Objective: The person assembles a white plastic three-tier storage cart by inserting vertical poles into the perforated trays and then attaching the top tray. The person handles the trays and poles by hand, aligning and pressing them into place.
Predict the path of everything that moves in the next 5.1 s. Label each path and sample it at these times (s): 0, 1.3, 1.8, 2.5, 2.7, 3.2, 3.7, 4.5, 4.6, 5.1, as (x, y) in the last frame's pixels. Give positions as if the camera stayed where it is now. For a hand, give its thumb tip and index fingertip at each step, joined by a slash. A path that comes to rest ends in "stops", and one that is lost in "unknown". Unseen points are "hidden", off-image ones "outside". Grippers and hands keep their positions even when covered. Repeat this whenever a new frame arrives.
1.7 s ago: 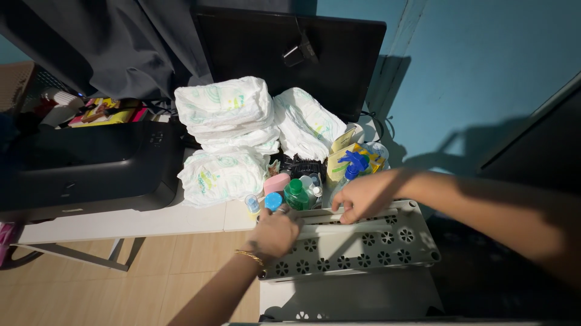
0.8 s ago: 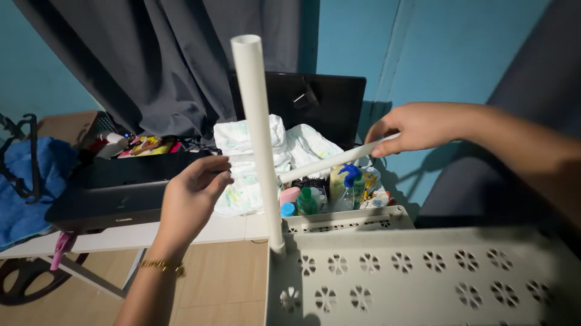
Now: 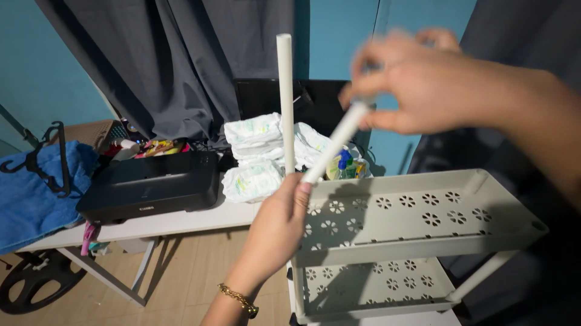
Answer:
white plastic pole: (338, 140) (322, 141) (309, 157) (298, 165) (297, 166) (297, 167) (300, 173) (295, 175) (295, 179) (297, 181)
left hand: (307, 186)/(309, 190) (324, 256)/(280, 208) (324, 256)/(287, 210) (325, 255)/(288, 210) (325, 256)/(288, 209) (326, 257)/(289, 210) (329, 254)/(296, 207) stops
right hand: (361, 124)/(348, 103) (312, 143)/(309, 143) (301, 156)/(298, 152) (288, 166)/(286, 159) (286, 168)/(284, 161) (285, 171)/(286, 162) (303, 191)/(286, 177) (300, 178)/(280, 171) (303, 150)/(282, 157) (272, 141)/(307, 167)

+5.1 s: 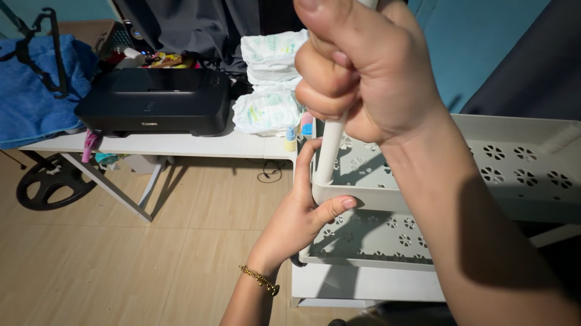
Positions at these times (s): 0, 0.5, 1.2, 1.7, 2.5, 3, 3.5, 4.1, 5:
white plastic pole: (345, 83) (355, 102) (338, 97) (338, 86) (356, 57) (324, 52) (350, 81) (346, 94) (374, 66)
right hand: (318, 0)/(365, 64) (333, 8)/(344, 76) (359, 15)/(359, 93) (330, 23)/(339, 96) (326, 20)/(373, 83) (319, 10)/(342, 78) (301, 43)/(339, 87) (317, 63)/(356, 110) (299, 89)/(327, 111)

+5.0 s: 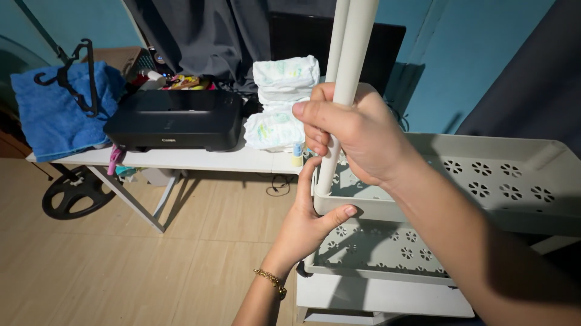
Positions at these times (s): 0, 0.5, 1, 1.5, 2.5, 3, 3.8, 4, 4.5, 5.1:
white plastic pole: (344, 95) (416, 120) stops
white plastic pole: hidden hidden hidden hidden (359, 166) (358, 167) (366, 64) (368, 49) (412, 35) (577, 27)
left hand: (355, 209)/(319, 158) (328, 228)/(309, 162) (291, 130)/(299, 129) (316, 93)/(318, 95) (330, 172)/(330, 168) (323, 175)/(319, 183) (343, 127)/(339, 115) (328, 122)/(318, 100) (243, 144)/(242, 142) (416, 201)/(418, 186)
right hand: (300, 109)/(323, 126) (411, 95)/(381, 84) (510, 47)/(484, 68) (407, 67)/(403, 74) (363, 159)/(362, 163) (361, 158)/(363, 160) (347, 102)/(343, 108) (354, 95)/(352, 99) (392, 72)/(387, 76) (536, 53)/(523, 55)

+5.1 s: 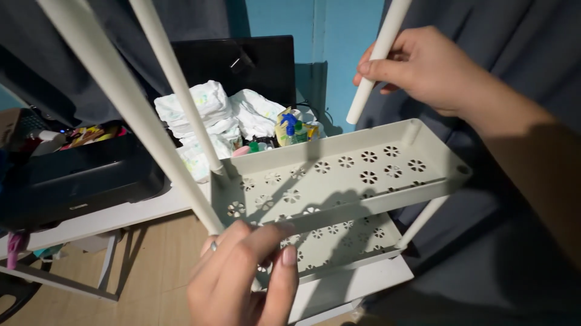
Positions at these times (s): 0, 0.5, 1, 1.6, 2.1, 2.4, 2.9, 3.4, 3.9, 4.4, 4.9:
white plastic pole: (386, 41) (424, 29) (442, 23) (458, 38) (454, 45) (449, 47) (449, 49) (454, 40) (452, 38) (460, 40) (456, 45)
left hand: (287, 244)/(281, 232) (364, 144)/(357, 138) (330, 155)/(339, 138) (331, 146)/(337, 140) (333, 145)/(337, 140) (332, 146)/(337, 138) (331, 147)/(336, 141) (329, 148)/(336, 139) (327, 152)/(335, 139) (326, 155)/(335, 141) (326, 157)/(333, 142)
right hand: (366, 67)/(360, 68) (395, 64)/(388, 67) (413, 65)/(407, 66) (423, 46)/(428, 71) (419, 42)/(439, 75) (415, 46)/(434, 79) (414, 53)/(431, 85) (419, 68)/(423, 81) (424, 50)/(441, 74) (426, 56)/(435, 79) (444, 64)/(444, 88)

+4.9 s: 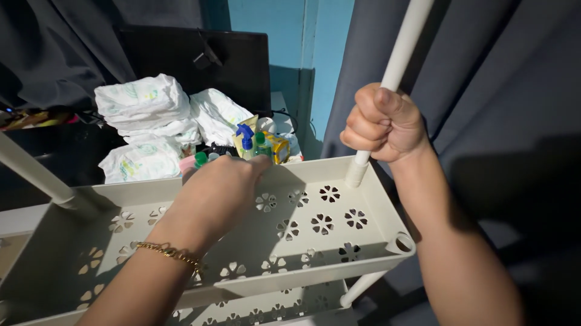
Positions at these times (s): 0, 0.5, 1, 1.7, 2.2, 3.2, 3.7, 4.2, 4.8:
white plastic pole: (396, 68) (392, 86) (394, 82) (385, 93) (400, 71) (386, 62) stops
left hand: (244, 187)/(261, 167) (245, 191)/(265, 168) (248, 185)/(265, 167) (241, 188)/(261, 170) (245, 190)/(266, 169) (231, 181)/(231, 157) outside outside (151, 171)/(158, 173)
right hand: (385, 91)/(391, 121) (375, 84)/(381, 120) (378, 96)/(372, 118) (368, 85)/(382, 121) (364, 87)/(379, 116) (343, 144)/(383, 166) (246, 159)/(293, 162) (209, 130)/(241, 121) (213, 154)/(228, 145)

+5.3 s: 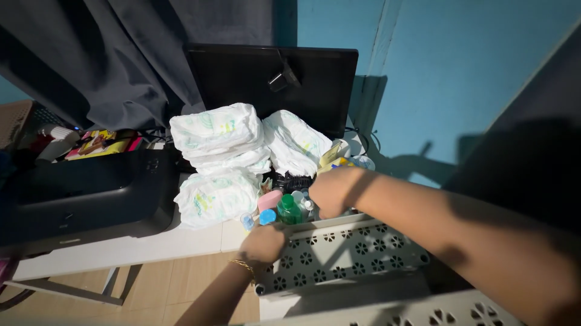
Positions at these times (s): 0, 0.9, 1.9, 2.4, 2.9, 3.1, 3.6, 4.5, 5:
white plastic pole: (329, 224) (322, 220) (395, 91) hidden hidden hidden hidden hidden hidden
white plastic storage cart: (427, 317) (427, 317) (427, 317) (427, 317) (427, 317) (427, 317) outside (361, 302) (358, 302)
left hand: (283, 241)/(289, 233) (280, 243)/(279, 238) (152, 274)/(171, 255) unknown
right hand: (326, 215)/(330, 205) (312, 179)/(313, 178) (371, 133)/(360, 109) unknown

